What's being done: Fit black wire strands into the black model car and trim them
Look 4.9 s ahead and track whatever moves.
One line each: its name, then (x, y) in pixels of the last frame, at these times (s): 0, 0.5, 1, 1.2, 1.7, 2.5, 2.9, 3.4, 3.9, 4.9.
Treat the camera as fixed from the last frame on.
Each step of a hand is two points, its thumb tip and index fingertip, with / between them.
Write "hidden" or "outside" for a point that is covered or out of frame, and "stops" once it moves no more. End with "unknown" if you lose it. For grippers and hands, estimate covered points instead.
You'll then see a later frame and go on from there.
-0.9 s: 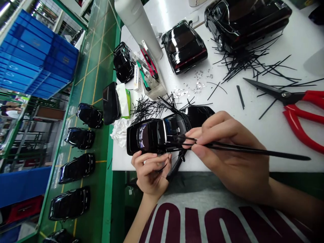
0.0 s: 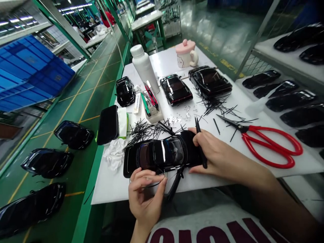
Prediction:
black tweezers: (201, 143) (221, 140) (197, 134) stops
black wire strand: (154, 180) (144, 182) (154, 178) (153, 178) (153, 178) (155, 174) (164, 170) (167, 169) (168, 169) (167, 176)
black model car with open doors: (165, 154) (161, 159) (161, 159) (159, 161) (154, 163) stops
left hand: (159, 176)/(150, 184) (149, 176)/(141, 186) (155, 173)/(153, 182) (154, 173)/(154, 182) (156, 172)/(156, 180) (156, 172)/(150, 176) (164, 171)/(155, 179) (167, 171)/(157, 179) (167, 171)/(158, 179) (168, 177)/(156, 186)
right hand: (189, 170)/(194, 151) (222, 141)/(213, 140) (201, 139)/(197, 137) (194, 178)/(174, 144) (185, 131)/(184, 129) (176, 124)/(181, 127) (164, 165)/(174, 169) (161, 166)/(173, 170) (161, 166)/(174, 168) (167, 176)/(175, 181)

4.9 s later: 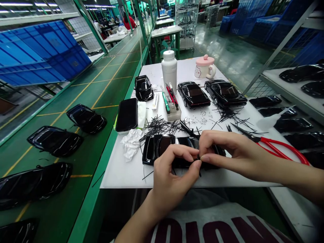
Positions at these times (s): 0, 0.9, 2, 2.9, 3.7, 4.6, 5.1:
black wire strand: (199, 159) (206, 163) (202, 172) (189, 167) hidden hidden hidden
black model car with open doors: (182, 149) (180, 151) (177, 151) stops
left hand: (197, 162)/(191, 165) (175, 161)/(177, 168) (175, 163)/(175, 170) (178, 162)/(176, 162) (178, 164)/(177, 162) stops
right hand: (200, 159)/(207, 164) (201, 161)/(208, 165) (189, 165)/(186, 169) (195, 167)/(195, 169) (198, 160)/(199, 166) (196, 163)/(196, 166) (198, 164)/(195, 167)

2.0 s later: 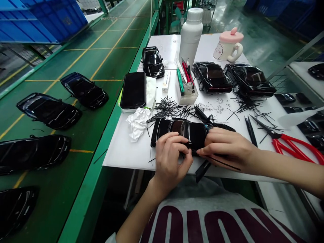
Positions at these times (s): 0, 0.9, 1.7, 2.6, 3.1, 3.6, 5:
black wire strand: (220, 161) (199, 154) hidden hidden hidden (207, 155) (231, 164)
left hand: (187, 148)/(189, 155) (190, 148)/(190, 147) (190, 149)/(191, 148) (191, 150)/(192, 148) (189, 150)/(192, 149) (190, 151)/(197, 155) (206, 159)/(219, 169)
right hand: (205, 153)/(200, 156) (208, 155)/(205, 157) (210, 148)/(209, 155) (208, 151)/(206, 154) (209, 152)/(204, 155) (214, 153)/(210, 158) (239, 166)/(236, 166)

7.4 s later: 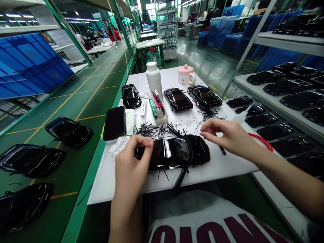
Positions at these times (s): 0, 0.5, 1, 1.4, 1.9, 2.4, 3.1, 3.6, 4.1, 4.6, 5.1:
red-handled scissors: (256, 140) (256, 140) (256, 140) (256, 140) (256, 140) (244, 139) (246, 176) (258, 195) (249, 191) (233, 177) (252, 148)
black wire strand: (153, 144) (157, 157) (210, 195) (233, 200) (250, 192) (223, 177) (208, 189) (220, 212) (207, 207) (188, 183) (179, 177)
left hand: (152, 145)/(151, 149) (153, 157)/(155, 165) (199, 193)/(206, 218) (232, 200)/(216, 201) (244, 183)/(230, 195) (218, 165)/(204, 177) (207, 188)/(185, 211) (220, 210)/(200, 242) (202, 205)/outside (184, 185)/(163, 209) (174, 170)/(153, 187)
right hand: (200, 135)/(201, 135) (196, 126)/(191, 127) (215, 206)/(211, 199) (227, 207)/(231, 208) (243, 170)/(236, 170) (253, 144)/(248, 137) (249, 185)/(239, 162) (260, 202)/(254, 184) (254, 201)/(244, 181) (236, 187)/(227, 166) (251, 154)/(253, 140)

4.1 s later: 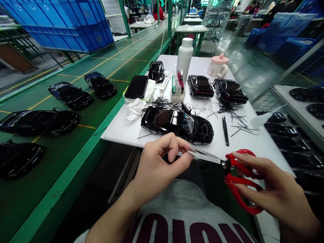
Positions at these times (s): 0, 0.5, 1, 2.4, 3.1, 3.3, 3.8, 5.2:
red-handled scissors: (234, 170) (224, 156) (256, 145) (237, 144) stops
black wire strand: (191, 153) (182, 131) (176, 129) (139, 125) (134, 129) (134, 129) (136, 130) (138, 130)
thin metal rod: hidden hidden hidden hidden (174, 84) (175, 81) (199, 85) (190, 121)
left hand: (187, 154)/(167, 165) (178, 135)/(156, 139) (174, 124)/(153, 128) (138, 111)/(128, 115) (136, 117)/(128, 123) (136, 118)/(129, 123) (137, 118)/(129, 121) (137, 116)/(127, 112)
right hand: (235, 178)/(233, 159) (223, 161)/(223, 146) (253, 148)/(260, 139) (246, 120)/(250, 122) (173, 83)/(176, 86) (174, 76)/(181, 82) (207, 69)/(209, 81) (191, 121)/(191, 128)

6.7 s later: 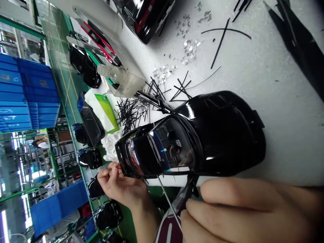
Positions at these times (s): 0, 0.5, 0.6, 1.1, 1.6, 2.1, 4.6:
black wire strand: hidden (131, 179) (138, 178) (127, 186) (124, 192) (128, 193) hidden
left hand: (117, 165)/(109, 175) (116, 168)/(108, 175) (115, 170)/(106, 178) (109, 178)/(107, 185) (105, 184)/(111, 187) (112, 182)/(111, 188) unknown

